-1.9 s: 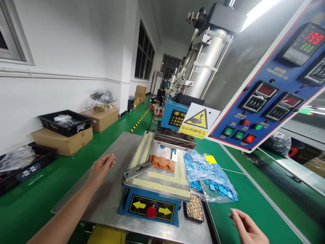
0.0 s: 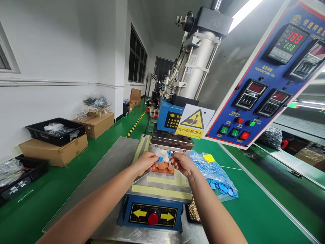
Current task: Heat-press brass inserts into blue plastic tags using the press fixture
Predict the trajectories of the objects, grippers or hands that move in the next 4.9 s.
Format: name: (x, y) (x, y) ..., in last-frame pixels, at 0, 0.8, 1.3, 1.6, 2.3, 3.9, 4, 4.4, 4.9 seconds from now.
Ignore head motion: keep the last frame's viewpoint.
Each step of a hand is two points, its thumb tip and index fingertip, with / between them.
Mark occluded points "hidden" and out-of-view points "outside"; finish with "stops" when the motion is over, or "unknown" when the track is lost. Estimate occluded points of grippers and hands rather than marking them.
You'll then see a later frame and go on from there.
blue plastic tag: (160, 160) outside hidden hidden hidden hidden hidden hidden hidden
blue plastic tag: hidden hidden hidden hidden hidden hidden hidden (193, 197) (156, 160)
left hand: (161, 158)/(159, 163) outside (218, 199)/(220, 199) (210, 187)/(210, 185) (218, 196)/(218, 190) (216, 195)/(217, 193) (218, 194)/(217, 191) (193, 197)/(195, 195) (158, 162)/(158, 162)
right hand: (172, 155)/(171, 157) outside (248, 217)/(238, 210) (217, 192)/(211, 185) (236, 203)/(229, 200) (231, 201)/(226, 200) (231, 200)/(226, 199) (229, 199)/(225, 195) (168, 164)/(163, 164)

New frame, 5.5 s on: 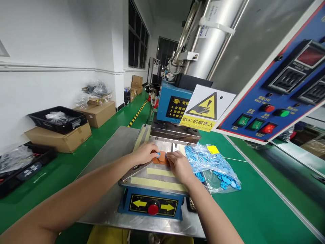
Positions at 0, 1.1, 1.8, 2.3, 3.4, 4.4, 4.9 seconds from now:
small brass insert: hidden hidden hidden hidden hidden (183, 199) (146, 168)
small brass insert: hidden hidden hidden hidden hidden (196, 190) (171, 156)
left hand: (159, 154)/(159, 155) (157, 157)/(159, 157) (206, 231)/(213, 222) (197, 198)/(202, 198) (202, 200)/(208, 203) (178, 199)/(181, 199) (143, 168)/(148, 171)
right hand: (169, 157)/(164, 159) (169, 162)/(165, 153) (207, 196)/(202, 193) (204, 203)/(199, 200) (209, 201)/(205, 202) (197, 192)/(195, 191) (173, 157)/(169, 157)

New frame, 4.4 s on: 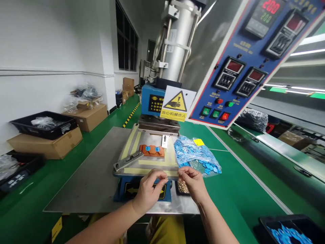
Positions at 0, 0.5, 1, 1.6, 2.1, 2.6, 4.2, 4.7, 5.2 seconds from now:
small brass insert: (167, 178) (136, 156) hidden hidden hidden hidden hidden hidden hidden
small brass insert: (179, 171) (159, 147) hidden hidden hidden hidden hidden hidden hidden
left hand: (164, 178)/(166, 178) (133, 156)/(138, 158) (143, 145)/(146, 146) (147, 144)/(151, 146) (148, 144)/(151, 145) (145, 142)/(151, 143) (182, 183)/(187, 185) (185, 183)/(188, 186) (187, 182)/(188, 186)
right hand: (179, 171)/(179, 172) (160, 148)/(158, 149) (159, 149)/(152, 147) (160, 150)/(154, 147) (160, 150)/(155, 146) (161, 150)/(155, 146) (189, 185)/(185, 186) (195, 179)/(192, 179) (195, 178)/(192, 179)

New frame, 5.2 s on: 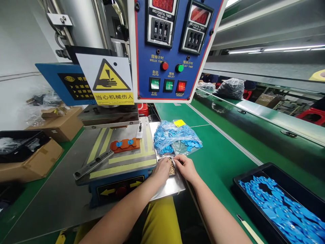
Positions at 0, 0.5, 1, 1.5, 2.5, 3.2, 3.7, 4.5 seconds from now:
small brass insert: hidden hidden (164, 172) (136, 178) hidden hidden hidden hidden
small brass insert: hidden hidden (175, 157) (152, 148) hidden hidden hidden hidden
left hand: (168, 165)/(170, 168) (176, 170)/(177, 173) (165, 171)/(165, 171) (134, 178)/(136, 180) (110, 142)/(115, 145) (117, 141)/(121, 144) (114, 142)/(120, 141) (90, 146)/(96, 145)
right hand: (175, 160)/(172, 161) (177, 157)/(174, 158) (176, 158)/(174, 158) (154, 150)/(152, 149) (129, 140)/(127, 140) (132, 140)/(125, 139) (134, 140)/(126, 138) (154, 144)/(151, 140)

